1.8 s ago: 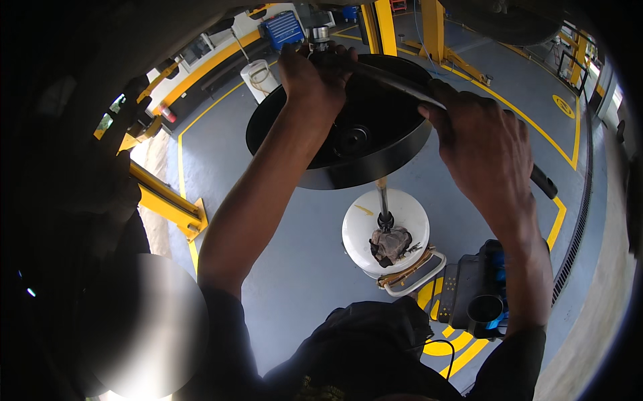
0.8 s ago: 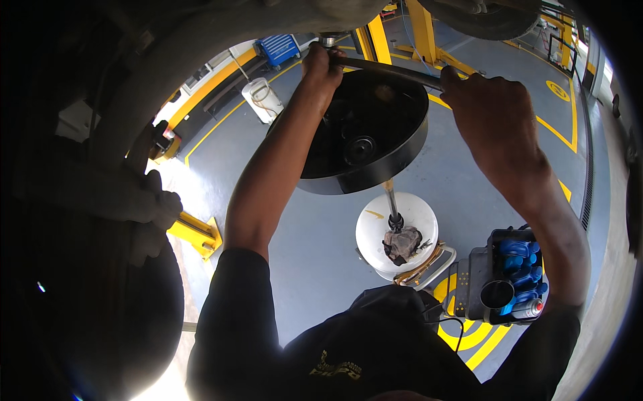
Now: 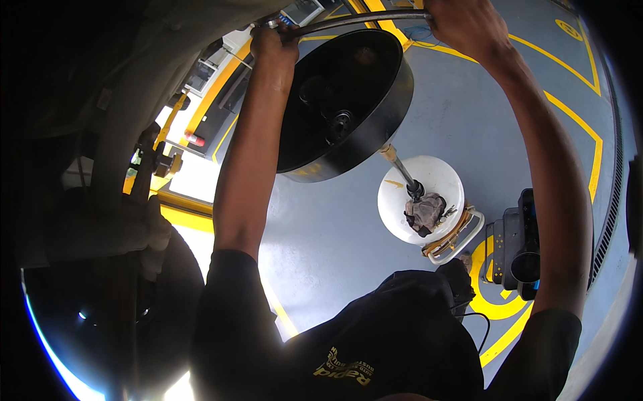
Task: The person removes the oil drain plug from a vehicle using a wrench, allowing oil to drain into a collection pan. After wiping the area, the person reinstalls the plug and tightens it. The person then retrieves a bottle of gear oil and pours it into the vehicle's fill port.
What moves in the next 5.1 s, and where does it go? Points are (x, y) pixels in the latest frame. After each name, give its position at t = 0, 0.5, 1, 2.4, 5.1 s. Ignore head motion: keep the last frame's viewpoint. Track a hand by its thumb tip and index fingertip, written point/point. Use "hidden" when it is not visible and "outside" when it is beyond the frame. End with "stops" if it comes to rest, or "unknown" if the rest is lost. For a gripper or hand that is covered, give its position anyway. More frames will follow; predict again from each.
long metal socket wrench: (377, 16) (319, 35) (490, 105) (564, 125) (564, 125)
black tool cart with oil bottles: (519, 244) (519, 244) (519, 244) (568, 164) (581, 152)
left hand: (258, 26)/(269, 19) (273, 12)/(278, 14) (517, 120)/(517, 116) (558, 163)/(558, 169) unknown
right hand: (442, 19)/(447, 18) (458, 27)/(464, 26) (586, 189)/(586, 181) (600, 160)/(601, 164) unknown

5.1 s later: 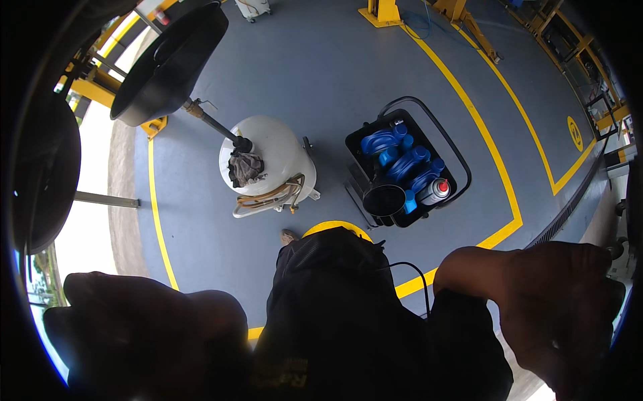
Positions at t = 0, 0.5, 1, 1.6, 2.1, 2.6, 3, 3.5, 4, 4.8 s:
black funnel with taped spout: (384, 198) (382, 199) (367, 184) (282, 148) (307, 118) (301, 122) (286, 146) (305, 140) (269, 146) (280, 137)
dirty rag: (245, 167) (245, 167) (245, 167) (245, 167) (252, 168) (268, 118) (256, 132) (300, 118) (285, 104) (274, 112)
left hand: outside (268, 168)/(272, 158) (253, 178)/(261, 178) (214, 168)/(213, 179) (220, 159)/(221, 162) (191, 111)/(204, 93) (234, 96)/(249, 83) (251, 90)/(271, 82) (230, 75)/(245, 76) (237, 64)/(250, 60)

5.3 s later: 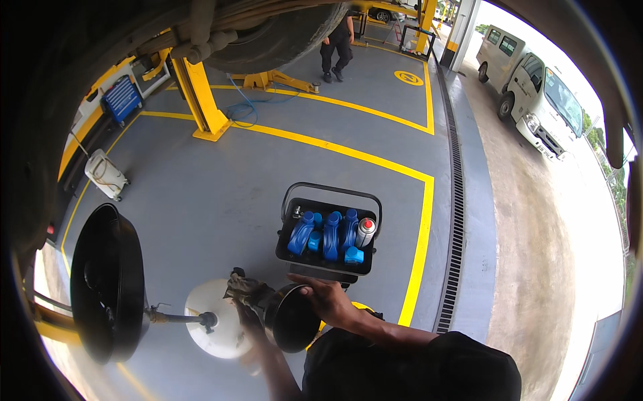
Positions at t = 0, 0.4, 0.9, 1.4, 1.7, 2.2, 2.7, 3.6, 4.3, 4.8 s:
black funnel with taped spout: (287, 315) (333, 352) (366, 363) (313, 385) (290, 375) (265, 365) (268, 319) (248, 341) (259, 352) (254, 376)
dirty rag: (247, 290) (277, 316) (305, 357) (262, 359) (236, 347) (216, 333) (203, 335) (205, 317) (212, 328) (211, 361)
left hand: (238, 303)/(245, 290) (271, 311)/(278, 303) (289, 361)/(296, 342) (252, 361)/(259, 350) (214, 344)/(217, 328) (196, 330)/(205, 319) (184, 334)/(185, 312) (183, 314)/(191, 299) (192, 312)/(201, 308) (192, 345)/(198, 341)
right hand: (298, 294)/(290, 275) (343, 335)/(328, 312) (394, 340)/(378, 334) (327, 370)/(309, 354) (305, 356)/(288, 343) (273, 348)/(258, 322) (270, 300)/(260, 280) (252, 315)/(240, 297) (261, 337)/(241, 314) (253, 356)/(226, 341)

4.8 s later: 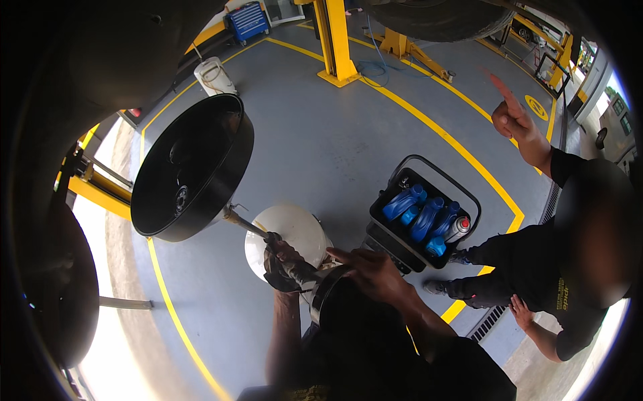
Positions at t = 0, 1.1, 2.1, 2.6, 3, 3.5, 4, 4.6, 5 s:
black funnel with taped spout: (335, 295) (357, 288) (379, 290) (391, 288) (404, 259) (407, 242) (404, 255) (383, 277) (376, 252)
dirty rag: (284, 266) (306, 269) (319, 257) (331, 240) (328, 220) (321, 219) (333, 223) (316, 243) (311, 257)
left hand: (272, 244)/(281, 242) (301, 256)/(305, 251) (316, 236)/(321, 240) (332, 223)/(338, 224) (319, 213)/(325, 211) (330, 204)/(336, 200) (332, 204)/(338, 198) (306, 220)/(316, 218) (317, 242)/(312, 228)
right hand: (343, 275)/(332, 248) (366, 277)/(357, 250) (381, 273)/(376, 245) (394, 268)/(391, 239) (412, 239)/(406, 215) (418, 217)/(411, 199) (414, 226)/(405, 201) (380, 258)/(374, 226) (389, 230)/(377, 226)

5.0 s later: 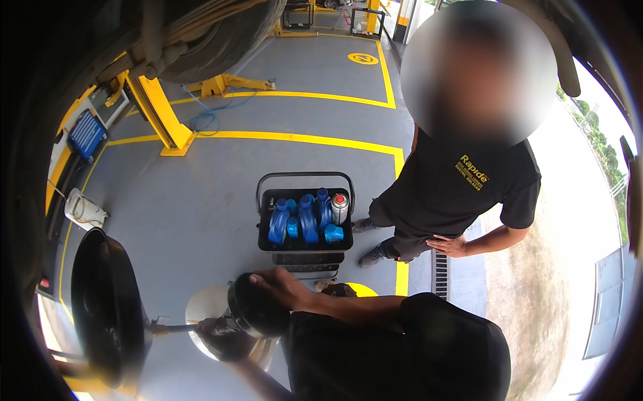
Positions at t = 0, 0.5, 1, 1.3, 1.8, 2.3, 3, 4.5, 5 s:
black funnel with taped spout: (256, 306) (251, 314) (262, 387) (254, 357) (151, 352) (249, 398) (248, 339) (253, 322) (284, 309)
dirty rag: (225, 339) (227, 350) (241, 370) (236, 395) (235, 377) (215, 380) (217, 357) (221, 351) (239, 334)
left hand: (218, 325)/(209, 317) (202, 334)/(209, 327) (211, 359)/(220, 357) (195, 386)/(206, 393) (212, 381)/(212, 364) (198, 388)/(195, 371) (196, 358)/(206, 358) (202, 353)/(199, 340) (241, 337)/(238, 329)
right hand: (250, 284)/(243, 285) (239, 294)/(234, 298) (251, 369)/(229, 362) (251, 327)/(239, 340) (136, 321)/(154, 323) (244, 377)/(221, 371) (241, 318)/(235, 314) (251, 298)/(245, 304) (286, 280)/(265, 266)

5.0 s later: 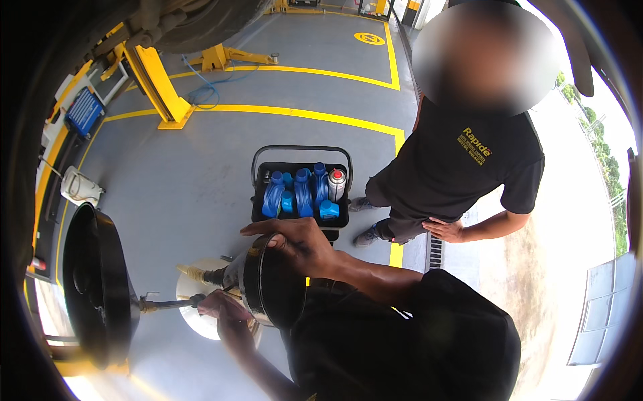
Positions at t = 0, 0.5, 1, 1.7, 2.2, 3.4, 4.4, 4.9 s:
black funnel with taped spout: (263, 281) (248, 319) (243, 352) (253, 313) (256, 311) (279, 270) (252, 261) (269, 253)
dirty rag: (223, 306) (200, 311) (203, 320) (198, 331) (194, 324) (235, 260) (203, 288) (224, 266)
left hand: (225, 309)/(223, 301) (179, 322)/(184, 303) (190, 329)/(196, 312) (188, 345)/(184, 322) (182, 337)/(182, 320) (223, 264)/(232, 259) (192, 311)/(194, 291) (199, 280)/(206, 268)
right hand: (266, 248)/(247, 232) (257, 301)/(246, 277) (249, 341)/(233, 328) (248, 298)/(239, 282) (258, 297)/(247, 287) (279, 246)/(270, 242) (242, 223)/(235, 240) (262, 239)/(235, 234)

